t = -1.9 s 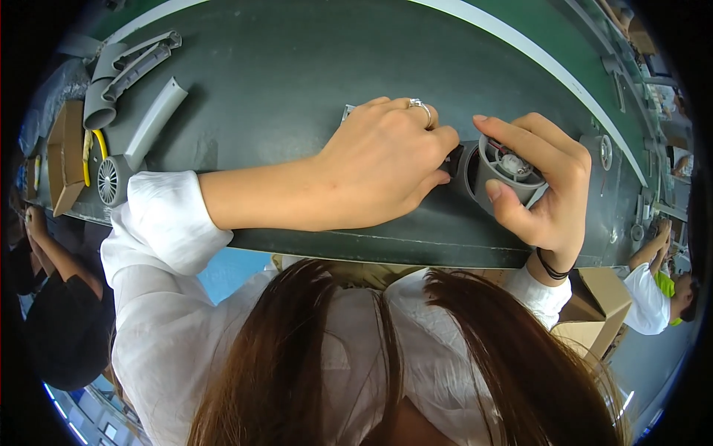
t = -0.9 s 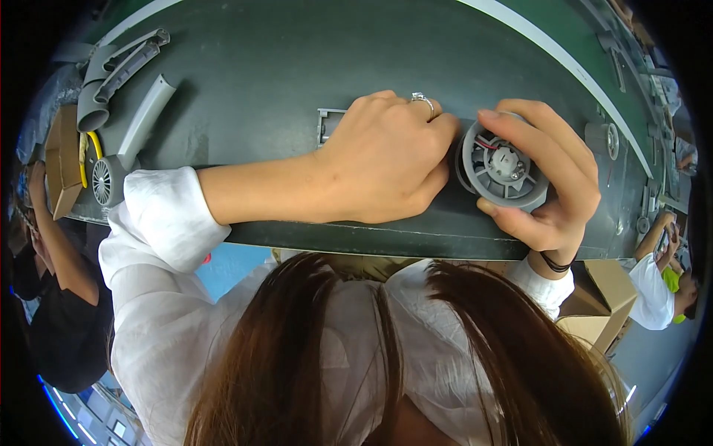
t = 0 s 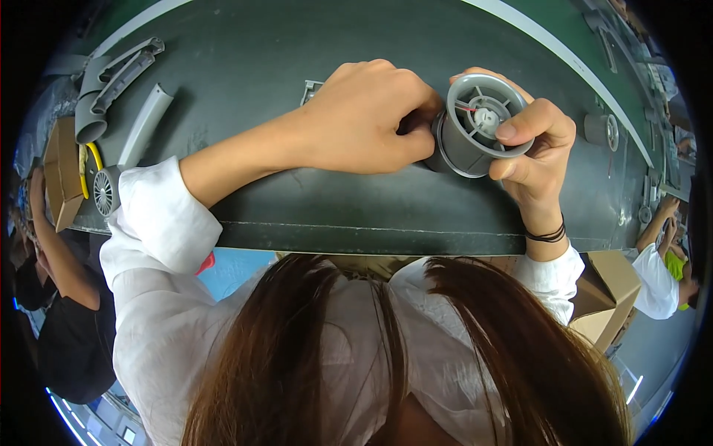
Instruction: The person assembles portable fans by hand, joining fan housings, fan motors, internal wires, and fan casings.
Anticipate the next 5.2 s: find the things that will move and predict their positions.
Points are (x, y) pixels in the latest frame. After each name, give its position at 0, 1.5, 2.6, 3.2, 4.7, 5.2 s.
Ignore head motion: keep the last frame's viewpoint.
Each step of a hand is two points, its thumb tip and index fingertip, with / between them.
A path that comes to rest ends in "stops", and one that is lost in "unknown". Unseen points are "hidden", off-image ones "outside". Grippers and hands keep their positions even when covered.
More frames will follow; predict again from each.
gray fan housing with open handle: (439, 139) (434, 136) (447, 134) (438, 135) (419, 145) (402, 147)
round gray fan motor with wires: (483, 123) (480, 132) (490, 129) (486, 137) (454, 146) (443, 151)
left hand: (417, 131)/(417, 130) (420, 145)/(420, 133) (423, 145)/(404, 138) (415, 145)/(409, 136) (398, 148)/(388, 140) (367, 147)/(384, 140)
right hand: (489, 193)/(501, 135) (440, 184)/(481, 141) (452, 134)/(464, 84) (446, 136)/(491, 103) (413, 187)/(431, 103) (409, 187)/(428, 112)

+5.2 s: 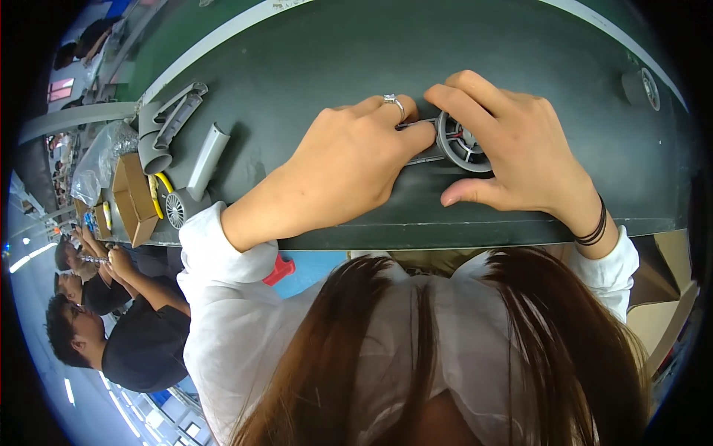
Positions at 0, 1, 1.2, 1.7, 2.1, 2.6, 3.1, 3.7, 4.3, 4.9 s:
gray fan housing with open handle: (429, 143) (430, 144) (429, 144) (424, 152) (418, 155) (420, 157) (415, 166) (434, 158) (438, 161) (426, 158)
round gray fan motor with wires: (468, 139) (463, 141) (463, 140) (456, 150) (454, 154) (455, 159) (459, 159) (468, 150) (464, 156) (461, 158)
left hand: (398, 148)/(413, 139) (369, 151)/(377, 148) (389, 152)/(398, 144) (402, 155)/(410, 144) (395, 151)/(403, 148) (384, 155)/(399, 144) (384, 155)/(392, 148) (414, 152)/(409, 141) (422, 170)/(415, 160) (405, 163)/(398, 168)

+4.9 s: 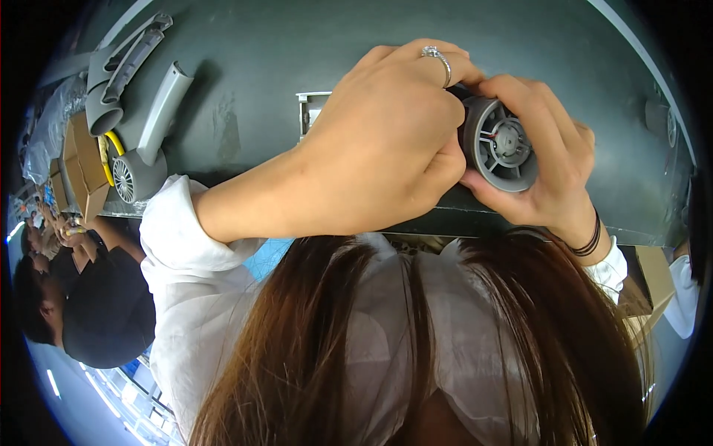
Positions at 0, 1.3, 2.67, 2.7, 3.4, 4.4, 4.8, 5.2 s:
gray fan housing with open handle: (463, 134) (469, 139) (479, 117) (486, 108) hidden hidden hidden hidden
round gray fan motor with wires: (504, 143) (518, 142) (520, 91) (525, 87) hidden hidden hidden hidden
gray fan housing with cracked rim: (148, 151) (148, 151) (148, 151) (148, 151) (148, 151) (161, 128) (196, 18) (398, 0)
left hand: (438, 135)/(428, 138) (425, 132)/(427, 124) (421, 183)/(405, 109) (418, 180)/(408, 104) unknown
right hand: (468, 158)/(491, 87) (464, 159)/(494, 88) (491, 156)/(520, 36) (491, 149)/(527, 32) (517, 46)/outside unknown

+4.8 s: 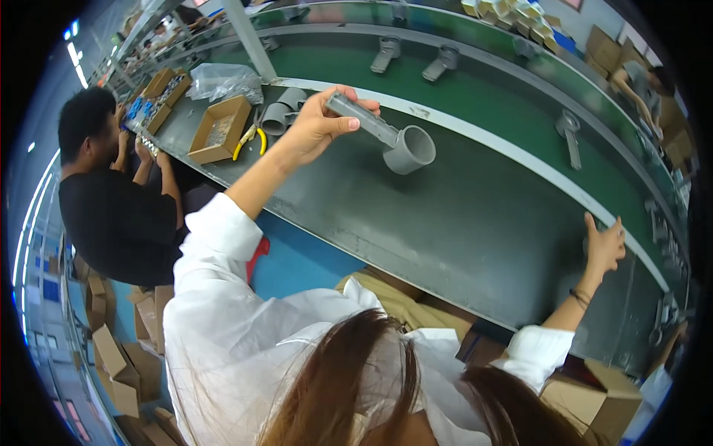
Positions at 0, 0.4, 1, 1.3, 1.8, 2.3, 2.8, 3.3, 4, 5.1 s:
gray fan housing with cracked rim: (390, 137) (436, 165) (460, 164) (473, 182) (501, 209) (499, 209) (496, 212) (495, 211) (497, 212) (530, 157)
round gray fan motor with wires: (590, 245) (595, 234) (544, 212) (550, 212) stops
left hand: (360, 123)/(360, 104) (391, 137)/(397, 142) (424, 144)/(437, 158) (438, 152)/(449, 162) (456, 172)/(461, 179) (449, 165)/(458, 176) (450, 167)/(458, 181) (451, 168)/(457, 180) (451, 171)/(456, 181) (480, 104)/(486, 112)
right hand: (589, 217)/(620, 217) (583, 222)/(605, 216) (526, 213)/(541, 182) (511, 231)/(538, 172) (532, 227)/(515, 190) (539, 231)/(516, 182) (532, 238)/(512, 183) (528, 234)/(510, 183) (518, 219)/(514, 194) (576, 197)/(558, 189)

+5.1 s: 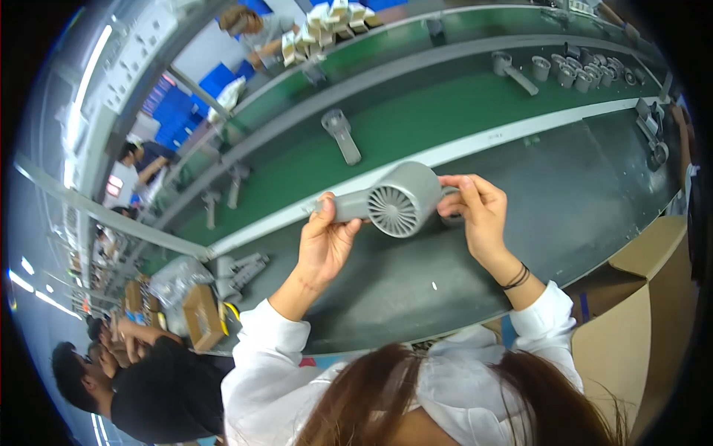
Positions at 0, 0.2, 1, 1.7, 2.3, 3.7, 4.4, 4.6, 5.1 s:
gray fan housing with cracked rim: (384, 201) (314, 102) hidden hidden hidden hidden hidden hidden hidden
round gray fan motor with wires: (451, 207) (451, 207) (451, 207) (451, 207) (456, 210) (436, 225) (435, 224) (443, 220) (438, 225)
gray fan housing with open handle: (232, 265) hidden hidden hidden hidden (236, 269) (264, 261) (278, 254) (284, 262)
left hand: (317, 197)/(328, 197) (230, 123)/(246, 111) unknown
right hand: (462, 176)/(443, 182) (468, 169)/(453, 179) (489, 167)/(489, 164) (486, 173)/(483, 157) (453, 205)/(456, 185) (430, 227)/(427, 202) (431, 226)/(428, 201) (441, 222)/(435, 198) (446, 219)/(436, 197)

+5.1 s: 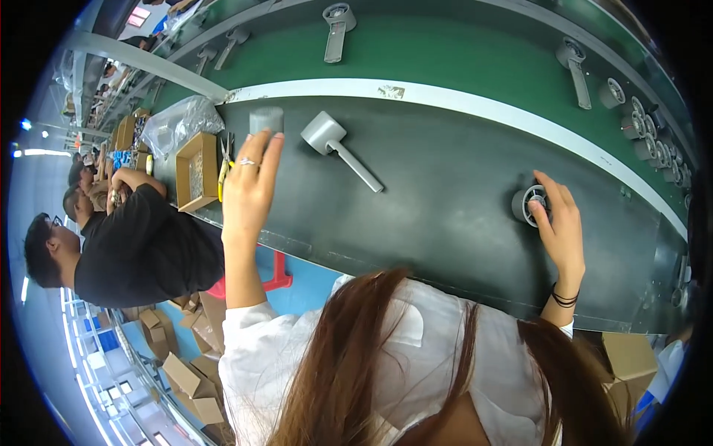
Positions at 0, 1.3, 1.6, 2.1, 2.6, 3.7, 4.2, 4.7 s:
round gray fan motor with wires: (531, 205) (537, 218) (545, 219) (549, 212) (548, 213) (565, 200) (552, 202) (554, 202)
gray fan housing with open handle: (265, 129) (478, 175) (487, 196) (488, 164) (425, 192) (478, 207) stops
left hand: (269, 163)/(282, 136) (421, 173)/(436, 162) (443, 177)/(453, 173) (442, 191)/(471, 186) (423, 200)/(436, 203) (439, 189)/(434, 189) (444, 181)/(439, 173) (457, 209)/(457, 177)
right hand: (538, 203)/(542, 175) (523, 225)/(539, 194) (533, 218)/(552, 199) (546, 196)/(562, 195) (542, 199)/(556, 195) (553, 204)/(568, 184) (548, 217)/(546, 176) (532, 209)/(563, 183)

